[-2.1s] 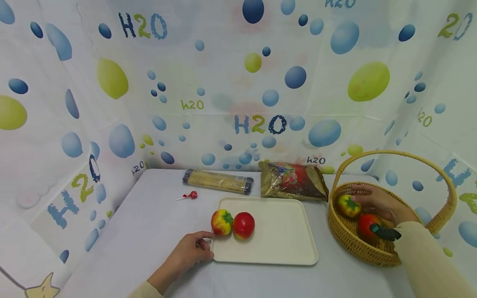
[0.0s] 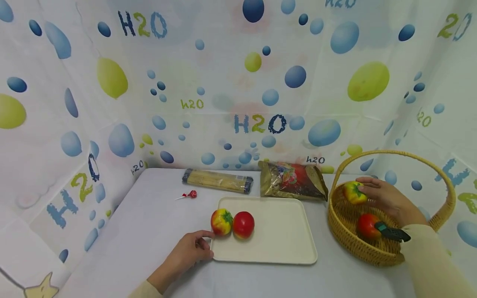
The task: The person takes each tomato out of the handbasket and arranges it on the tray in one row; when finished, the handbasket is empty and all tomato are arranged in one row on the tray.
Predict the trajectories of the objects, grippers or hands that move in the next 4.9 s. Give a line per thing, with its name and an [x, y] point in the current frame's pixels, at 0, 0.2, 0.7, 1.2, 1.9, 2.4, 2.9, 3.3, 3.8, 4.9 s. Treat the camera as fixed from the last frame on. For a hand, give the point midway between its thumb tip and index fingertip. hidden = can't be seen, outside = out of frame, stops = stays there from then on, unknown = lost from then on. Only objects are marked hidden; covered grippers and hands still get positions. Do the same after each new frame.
yellow and red tomato: [355, 193] [358, 189] [361, 190] [352, 190] [320, 192] [303, 193] [291, 198] [284, 203] [272, 215] [266, 223]
right hand: [352, 185] [356, 181] [360, 180] [351, 180] [317, 182] [299, 184] [287, 188] [279, 194] [267, 204] [261, 212]

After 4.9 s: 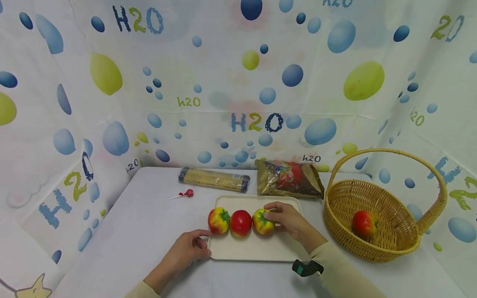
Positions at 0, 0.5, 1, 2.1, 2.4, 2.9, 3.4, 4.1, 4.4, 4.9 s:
right hand: [258, 211] [259, 210] [260, 210] [280, 200] [293, 192] [330, 179] [363, 176] [369, 185] [367, 190] [364, 197]

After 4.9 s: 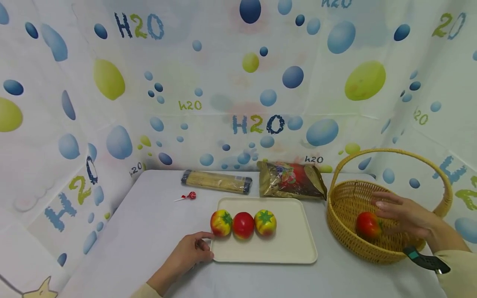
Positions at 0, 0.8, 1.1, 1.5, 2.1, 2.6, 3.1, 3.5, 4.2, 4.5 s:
yellow and red tomato: [368, 225] [347, 218] [345, 219] [345, 219] [345, 219] [345, 219] [345, 214] [348, 207] [351, 195] [350, 192]
right hand: [367, 198] [347, 193] [345, 193] [346, 194] [340, 204] [338, 210] [340, 206] [344, 198] [350, 186] [350, 183]

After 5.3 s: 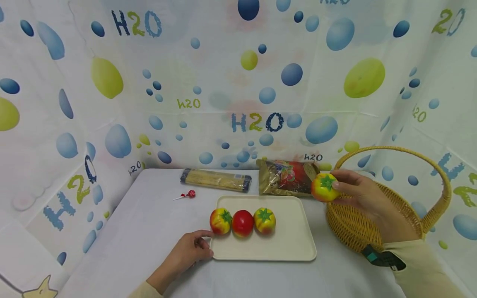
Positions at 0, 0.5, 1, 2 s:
yellow and red tomato: [325, 187] [310, 199] [301, 207] hidden
right hand: [325, 180] [308, 190] [299, 197] unknown

